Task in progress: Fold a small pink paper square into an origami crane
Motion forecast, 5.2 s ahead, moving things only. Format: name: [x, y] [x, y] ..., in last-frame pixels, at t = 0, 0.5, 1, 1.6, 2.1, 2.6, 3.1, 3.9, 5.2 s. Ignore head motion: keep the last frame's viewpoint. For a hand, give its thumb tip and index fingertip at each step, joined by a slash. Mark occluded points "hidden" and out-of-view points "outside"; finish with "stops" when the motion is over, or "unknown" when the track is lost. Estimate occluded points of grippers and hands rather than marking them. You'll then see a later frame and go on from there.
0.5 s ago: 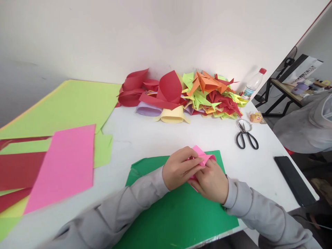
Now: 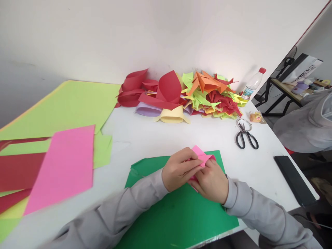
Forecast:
small folded pink origami paper: [202, 158] [203, 157] [203, 157] [202, 156] [196, 160] [198, 160] [203, 158] [196, 160] [193, 160]
left hand: [200, 164]/[204, 166] [203, 163]/[206, 167] [202, 163]/[206, 168] [203, 165]/[206, 171] [195, 160]/[198, 157] [196, 159]/[198, 162] [202, 165]/[206, 171] [194, 166]/[195, 155] [189, 152]/[184, 158]
right hand: [187, 180]/[190, 170] [187, 179]/[189, 168] [188, 179]/[189, 169] [187, 179]/[192, 173] [186, 183]/[190, 168] [186, 182]/[190, 168] [188, 178]/[189, 170] [186, 184]/[190, 167] [183, 188]/[190, 165]

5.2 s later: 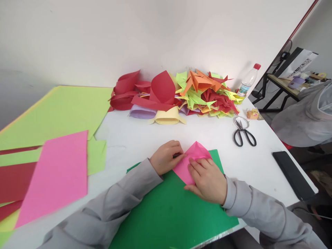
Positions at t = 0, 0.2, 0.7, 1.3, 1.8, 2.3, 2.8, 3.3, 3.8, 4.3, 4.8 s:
small folded pink origami paper: [191, 160] [190, 160] [190, 161] [190, 162] [189, 163] [190, 164] [192, 160] [199, 165] [197, 160] stops
left hand: [186, 153]/[181, 159] [188, 152]/[181, 158] [186, 155]/[181, 158] [182, 154]/[182, 159] [180, 153]/[183, 155] [175, 158]/[183, 162] [185, 173]/[187, 176] [191, 168]/[193, 166] [191, 165]/[196, 160] [187, 164]/[199, 156] [186, 166]/[200, 157]
right hand: [181, 190]/[188, 166] [181, 191]/[187, 167] [181, 190]/[187, 166] [180, 191]/[187, 167] [181, 190]/[187, 167] [180, 191]/[188, 168] [181, 188]/[188, 169] [219, 145]/[214, 155] [209, 148]/[203, 150] [208, 148]/[202, 150] [208, 148]/[200, 149]

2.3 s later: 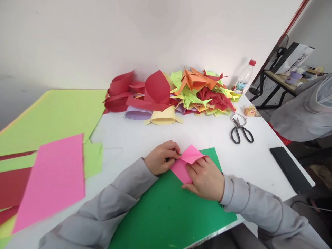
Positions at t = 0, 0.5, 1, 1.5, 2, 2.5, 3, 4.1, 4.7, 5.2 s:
small folded pink origami paper: [187, 163] [190, 159] [196, 164] [195, 158] [194, 154] [194, 156] [193, 155] stops
left hand: [172, 157]/[181, 161] [183, 173]/[185, 175] [188, 167]/[191, 165] [189, 164]/[194, 158] [185, 163]/[197, 154] [184, 165]/[197, 155] [185, 164]/[198, 153] [185, 162]/[196, 154] [186, 159]/[196, 154] [187, 158]/[192, 156]
right hand: [178, 190]/[185, 167] [179, 187]/[185, 168] [216, 143]/[211, 153] [206, 146]/[201, 149] [205, 147]/[199, 149] [205, 146]/[197, 148] [204, 147]/[196, 147] [203, 150]/[195, 146] [198, 158]/[192, 154] [195, 162]/[191, 158]

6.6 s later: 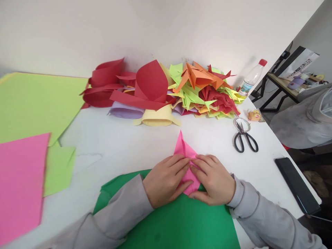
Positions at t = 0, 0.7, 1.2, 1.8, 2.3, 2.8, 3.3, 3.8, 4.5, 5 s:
small folded pink origami paper: [189, 163] [184, 174] [181, 178] [179, 179] [177, 181] [176, 182] [176, 181] [177, 181] [177, 183] [177, 185]
left hand: [192, 179]/[193, 166] [178, 158]/[175, 134] [181, 159]/[182, 146] [179, 160]/[183, 149] [176, 156]/[181, 154] [178, 160]/[182, 160] [178, 154]/[179, 154] [176, 153]/[176, 151] [173, 147]/[173, 147] [173, 145]/[173, 145]
right hand: [187, 199]/[188, 168] [192, 181]/[192, 175] [191, 202]/[185, 173] [180, 204]/[182, 176] [181, 204]/[180, 180] [182, 202]/[180, 180] [182, 202]/[180, 180] [181, 202]/[180, 180] [183, 204]/[182, 185] [183, 203]/[182, 188]

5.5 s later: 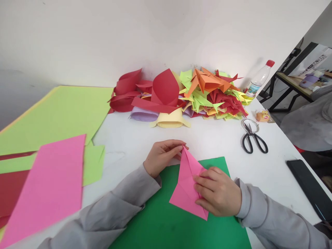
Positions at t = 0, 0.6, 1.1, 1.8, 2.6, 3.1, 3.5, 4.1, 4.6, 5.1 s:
small folded pink origami paper: [189, 184] [190, 183] [197, 179] stops
left hand: [186, 146]/[186, 146] [181, 152]/[180, 157] [195, 168]/[199, 166] [196, 167]/[194, 150] [195, 168]/[194, 151] [196, 169]/[194, 150] [197, 169]/[194, 147] [197, 169]/[196, 150] [197, 169]/[196, 149] [198, 169]/[200, 148]
right hand: [195, 202]/[194, 189] [198, 193]/[195, 186] [201, 183]/[198, 177] [201, 177]/[200, 162] [204, 172]/[207, 157] [200, 180]/[201, 163] [200, 181]/[200, 163] [202, 175]/[203, 158] [201, 176]/[201, 157] [197, 180]/[199, 155]

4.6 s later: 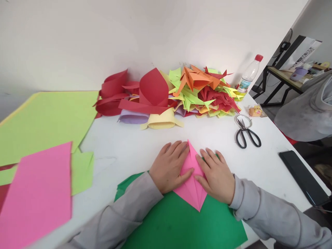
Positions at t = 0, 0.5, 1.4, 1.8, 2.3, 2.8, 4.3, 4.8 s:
left hand: [192, 168]/[190, 148] [193, 167]/[194, 147] [191, 162]/[189, 147] stops
right hand: [196, 175]/[195, 156] [192, 179]/[193, 153] [196, 178]/[195, 158] [191, 158]/[192, 144] [191, 156]/[193, 141] unknown

